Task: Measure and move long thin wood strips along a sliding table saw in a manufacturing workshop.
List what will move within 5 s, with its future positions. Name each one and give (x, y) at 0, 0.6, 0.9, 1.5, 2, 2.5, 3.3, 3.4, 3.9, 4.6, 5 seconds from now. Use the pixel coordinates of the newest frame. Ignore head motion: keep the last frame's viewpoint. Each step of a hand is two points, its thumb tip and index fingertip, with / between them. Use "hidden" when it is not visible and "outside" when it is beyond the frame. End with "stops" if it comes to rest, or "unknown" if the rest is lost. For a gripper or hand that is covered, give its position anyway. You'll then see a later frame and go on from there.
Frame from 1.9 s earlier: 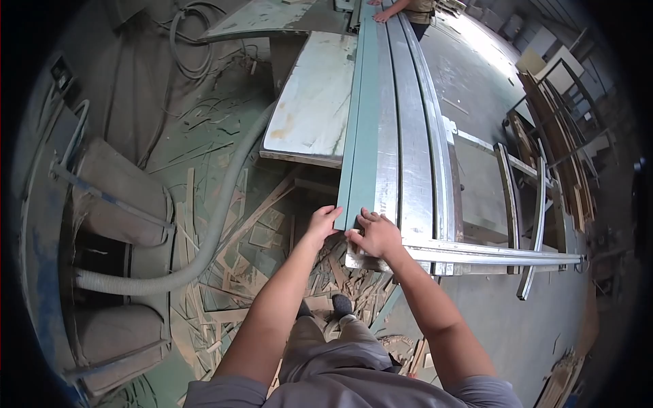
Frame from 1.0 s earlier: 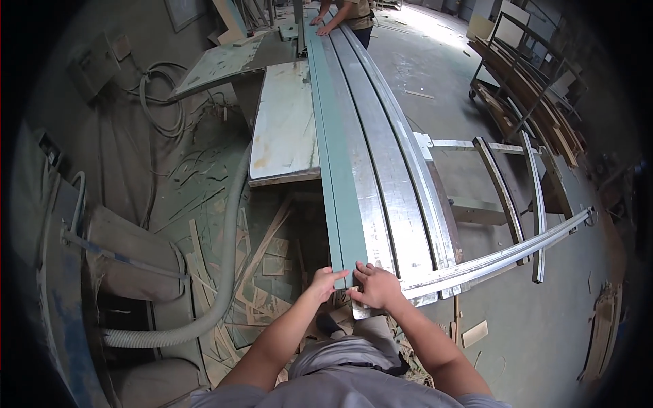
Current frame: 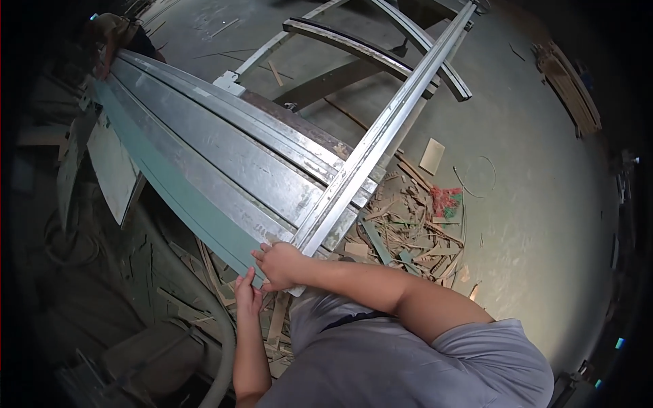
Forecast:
narrow green wood strip: (163, 191) (160, 198) (163, 199) (164, 206) (170, 214) (182, 226) (203, 250) (202, 252) (205, 255) (209, 258) (211, 257)
wide green wood strip: (173, 181) (163, 190) (163, 192) (167, 203) (171, 213) (186, 224) (215, 251) (214, 253) (219, 258) (224, 264) (229, 267)
aluminum sliding saw table with crosscut fence: (225, 153) (216, 150) (214, 146) (216, 146) (218, 145) (230, 161) (252, 173) (250, 173) (258, 175) stops
left hand: (252, 268)/(251, 261) (255, 266)/(256, 260) (261, 263)/(261, 259) (263, 258)/(263, 255) (275, 268)/(274, 264) (294, 285)/(292, 281) (308, 301)/(305, 296) (310, 303)/(306, 297) (314, 305)/(310, 300) (316, 306)/(315, 302) (312, 306)/(316, 301)

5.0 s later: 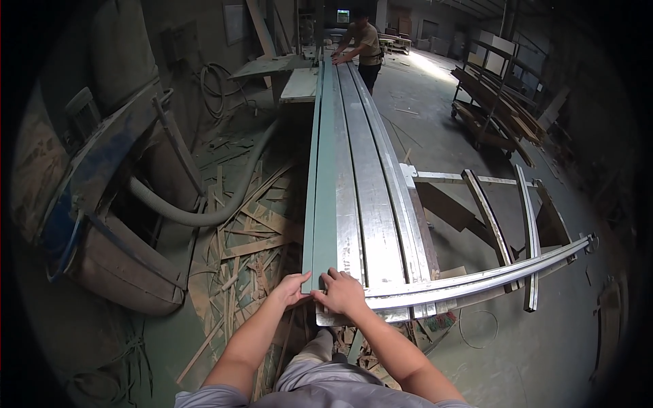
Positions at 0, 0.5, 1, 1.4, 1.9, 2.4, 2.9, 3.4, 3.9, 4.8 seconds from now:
narrow green wood strip: (312, 175) (312, 176) (308, 180) (289, 203) (249, 225) (236, 171) (244, 135) (264, 99) (279, 113) (280, 107)
wide green wood strip: (326, 175) (359, 113) stops
left hand: (310, 272)/(313, 276) (309, 273)/(313, 278) (301, 304)/(306, 308) (260, 394)/(266, 398) (211, 398)/(195, 390) (159, 351)/(152, 350) (168, 303)/(165, 304) (183, 242)/(181, 242) (203, 204)/(198, 207) (242, 165)/(243, 165)
right hand: (315, 293)/(328, 278) (317, 292)/(328, 278) (317, 291)/(328, 275) (285, 269)/(300, 261) (243, 245)/(238, 247) (246, 170)/(244, 171) (247, 135)/(246, 134) (262, 97)/(262, 96) (284, 125)/(284, 128) (315, 177)/(320, 177)

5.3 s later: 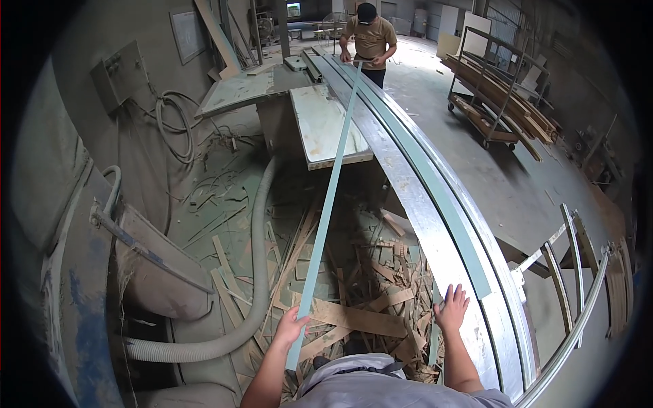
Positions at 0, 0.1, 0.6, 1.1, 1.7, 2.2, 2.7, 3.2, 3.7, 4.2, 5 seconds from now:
narrow green wood strip: (330, 199) (330, 198) (332, 196) (332, 198) (333, 197) (333, 197) (333, 197) (333, 197) (333, 198) (344, 188) (405, 81)
left hand: (309, 319)/(306, 308) (309, 319)/(306, 309) (309, 320)/(306, 309) (308, 321)/(305, 308) (310, 319)/(306, 308) (310, 320)/(307, 308) (309, 319)/(306, 308) (309, 321)/(306, 309) (309, 321)/(306, 310) (309, 311)/(304, 299) (283, 378)/(284, 379)

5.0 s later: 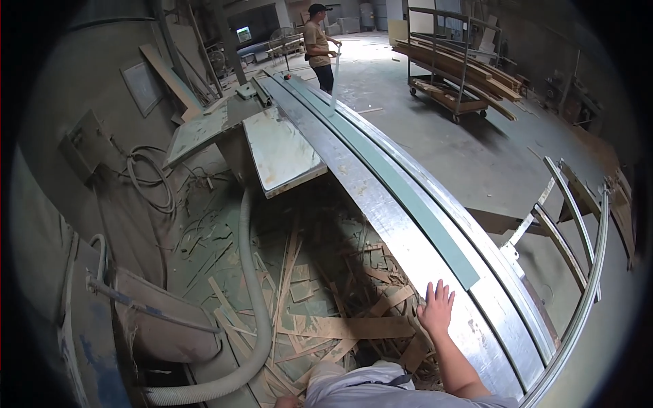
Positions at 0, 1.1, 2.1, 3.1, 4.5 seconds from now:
left hand: (294, 398)/(296, 399) (289, 385)/(291, 385) (491, 399)/(499, 385) (580, 369)/(585, 362) (557, 370)/(551, 372)
right hand: (422, 308)/(434, 284) outside outside outside (583, 383)/(581, 383)

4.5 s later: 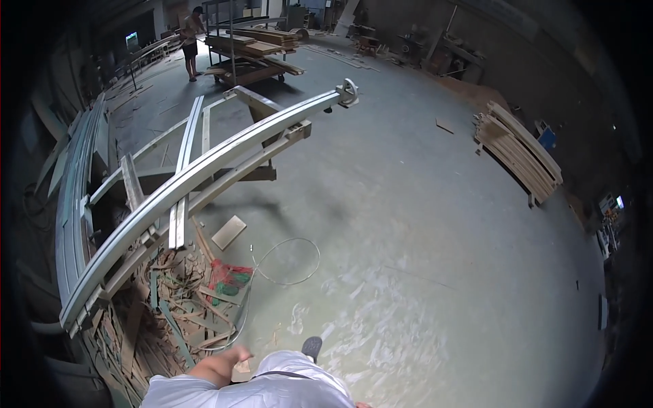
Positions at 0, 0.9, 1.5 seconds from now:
left hand: (256, 355)/(251, 355) (336, 245)/(334, 251) (374, 126)/(370, 128)
right hand: (386, 391)/(384, 389) (448, 195)/(446, 196) (415, 170)/(414, 173)

